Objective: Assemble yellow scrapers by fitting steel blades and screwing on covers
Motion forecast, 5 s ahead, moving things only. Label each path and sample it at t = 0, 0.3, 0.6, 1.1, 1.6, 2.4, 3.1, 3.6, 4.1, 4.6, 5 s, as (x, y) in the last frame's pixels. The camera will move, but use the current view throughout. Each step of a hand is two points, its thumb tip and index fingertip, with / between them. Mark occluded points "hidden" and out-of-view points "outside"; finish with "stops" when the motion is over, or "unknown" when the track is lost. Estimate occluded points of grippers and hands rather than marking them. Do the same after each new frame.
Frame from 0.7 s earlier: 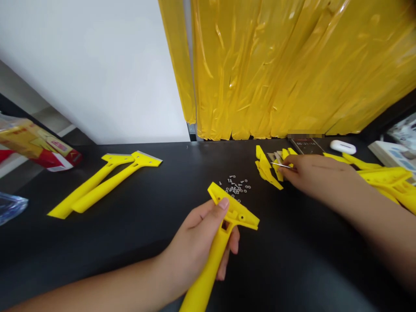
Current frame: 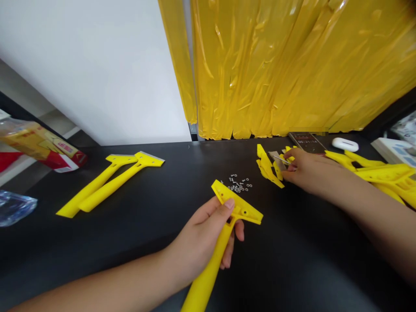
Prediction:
yellow scraper handle: (218, 249) (221, 239) (218, 239) (218, 249) (216, 251) (211, 253) (213, 248) (209, 248) (210, 249) (210, 254) (212, 251)
steel scraper blade: (278, 161) (271, 152) (248, 191) (243, 201) (245, 204) (241, 206) (242, 204) (224, 193) (230, 201) (237, 207) (239, 205)
yellow blade cover plate: hidden hidden hidden hidden hidden (267, 164) (267, 160) (234, 202) (239, 204) (244, 209) (241, 210)
small dark-handled screwdriver: (294, 166) (298, 160) hidden hidden hidden (285, 171) (285, 161) (278, 237) (271, 215) (266, 197) (271, 194)
left hand: (234, 196)/(236, 217) (235, 195)/(238, 211) (237, 196)/(241, 223) (244, 204)/(240, 228) (246, 204)/(238, 229) (238, 200)/(235, 228) (239, 198)/(237, 223) (232, 202)/(231, 223) (236, 199)/(238, 218) (243, 200)/(241, 220) (239, 198)/(239, 218)
right hand: (284, 170)/(284, 160) (275, 162)/(281, 171) (250, 196)/(261, 209) (245, 209)/(262, 219) (245, 212)/(258, 223) (272, 169)/(270, 167) (272, 162)/(278, 170) (247, 219)/(228, 211) (235, 216)/(236, 216) (235, 217)/(242, 213) (239, 205)/(255, 207)

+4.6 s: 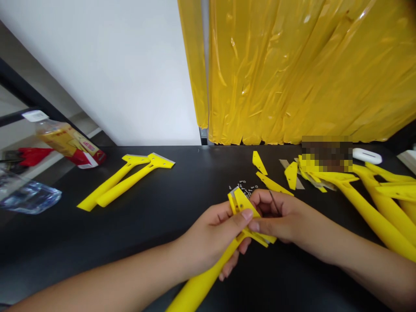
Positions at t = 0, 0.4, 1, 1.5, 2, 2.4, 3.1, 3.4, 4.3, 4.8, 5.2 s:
yellow scraper handle: (218, 260) (219, 257) (220, 258) (218, 257) (218, 256) (219, 256) (218, 258) (218, 259) (202, 223) (212, 215) (218, 247)
steel scraper blade: (249, 214) (250, 212) (251, 211) (251, 211) (246, 204) (249, 207) (250, 209) (251, 210) (247, 199) (254, 187) (244, 189)
yellow blade cover plate: (254, 217) (250, 217) (248, 211) (247, 211) (249, 215) (247, 215) (246, 215) (246, 217) (246, 207) (248, 194) (241, 198)
small dark-handled screwdriver: (277, 206) (283, 204) (282, 204) (286, 203) (289, 204) (287, 204) (282, 206) (280, 206) (295, 218) (305, 207) (301, 199)
left hand: (253, 208)/(250, 228) (248, 205)/(248, 226) (255, 211)/(246, 224) (248, 209)/(245, 225) (250, 209)/(246, 223) (249, 210)/(246, 227) (244, 210)/(244, 228) (248, 211)/(246, 228) (225, 214)/(234, 202) (244, 216)/(218, 163) (247, 200)/(250, 233)
right hand: (244, 224)/(251, 221) (249, 212)/(265, 216) (247, 205)/(258, 220) (252, 205)/(258, 218) (252, 207)/(246, 209) (252, 209)/(253, 216) (252, 212)/(255, 222) (248, 218)/(254, 223) (255, 222)/(271, 242) (263, 214)/(276, 222) (262, 202)/(273, 215)

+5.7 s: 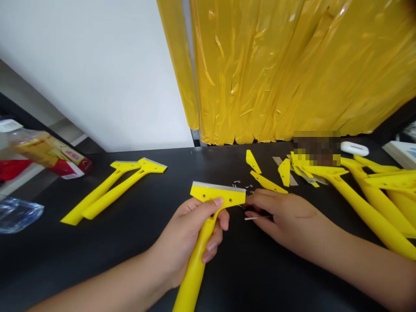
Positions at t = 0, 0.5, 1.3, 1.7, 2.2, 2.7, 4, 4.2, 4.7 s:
yellow scraper handle: (202, 245) (202, 253) (208, 256) (207, 256) (205, 260) (198, 253) (197, 245) stops
steel scraper blade: (219, 186) (220, 189) (228, 196) (227, 194) (225, 195) (213, 186) (208, 181) stops
yellow blade cover plate: (218, 195) (219, 199) (226, 206) (225, 204) (223, 205) (212, 194) (208, 188) stops
small dark-handled screwdriver: (268, 218) (266, 218) (278, 199) (278, 201) (278, 202) (268, 185) (251, 284) (243, 285) (243, 283)
left hand: (222, 196)/(227, 227) (224, 200)/(225, 235) (229, 206)/(230, 246) (229, 203)/(226, 239) (230, 205)/(228, 232) (219, 195)/(218, 219) (217, 190)/(214, 209) stops
right hand: (253, 212)/(245, 212) (248, 214)/(243, 214) (248, 209)/(257, 220) (252, 207)/(258, 225) (246, 212)/(260, 221) (258, 190)/(251, 180) (258, 302)/(236, 291) outside/(230, 285) outside/(231, 288)

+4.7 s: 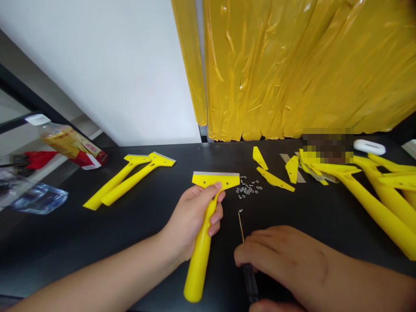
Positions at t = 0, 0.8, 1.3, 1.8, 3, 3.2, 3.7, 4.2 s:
yellow blade cover plate: (216, 181) (216, 182) (222, 188) (216, 184) (216, 184) (216, 184) (217, 183) hidden
small dark-handled screwdriver: (248, 267) (286, 226) (300, 206) (266, 202) (268, 190) (268, 188) (270, 191) (272, 184)
left hand: (226, 183)/(222, 201) (224, 183)/(222, 202) (230, 188)/(226, 208) (225, 185)/(222, 204) stops
right hand: outside/(237, 270) (277, 236)/(265, 231) (288, 209)/(281, 206) (263, 209)/(258, 207) (263, 192)/(261, 194) (264, 187)/(262, 191) (264, 191)/(262, 193) (267, 186)/(264, 185)

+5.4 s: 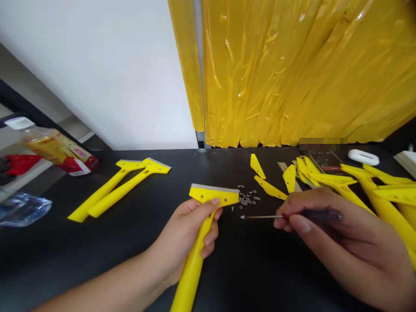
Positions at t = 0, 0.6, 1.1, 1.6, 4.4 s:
yellow scraper handle: (198, 247) (200, 258) (201, 260) (202, 263) (201, 269)
steel scraper blade: (215, 189) (222, 195) (225, 197) (229, 199) (230, 203)
yellow blade cover plate: (214, 197) (221, 204) (223, 207) (227, 209) (227, 213)
small dark-handled screwdriver: (296, 216) (316, 228) (308, 226) (298, 222) (295, 233)
left hand: (221, 197)/(218, 219) (229, 204)/(222, 225) (230, 207)/(223, 229) (232, 209)/(226, 232) (235, 217)/(224, 238)
right hand: (287, 219)/(283, 218) (306, 233)/(302, 223) (297, 232)/(292, 221) (290, 229)/(283, 219) (303, 249)/(289, 226)

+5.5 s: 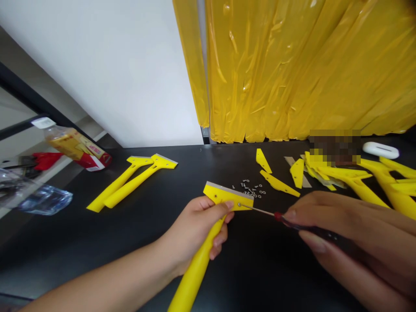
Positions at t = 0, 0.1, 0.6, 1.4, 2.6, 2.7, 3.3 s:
yellow scraper handle: (205, 250) (204, 249) (206, 253) (197, 232) (195, 222) (196, 221) (199, 218)
steel scraper blade: (230, 191) (230, 190) (233, 192) (223, 181) (218, 174) (217, 173) (218, 171)
yellow blade cover plate: (228, 198) (228, 198) (230, 201) (220, 189) (215, 182) (214, 181) (215, 178)
small dark-handled screwdriver: (292, 222) (291, 221) (295, 221) (285, 215) (274, 204) (272, 205) (273, 200)
tiny steel screw: (239, 205) (239, 203) (242, 208) (232, 195) (227, 187) (226, 185) (226, 181)
left hand: (235, 199)/(227, 221) (235, 199)/(226, 219) (239, 205)/(226, 228) (230, 195)/(215, 228) (223, 189)/(208, 219) (223, 188)/(207, 218) (223, 187)/(213, 218)
right hand: (310, 242)/(289, 223) (310, 241)/(288, 222) (305, 230)/(287, 212) (283, 218)/(280, 211) (276, 210)/(278, 211) (274, 210)/(275, 215) (270, 206)/(273, 218)

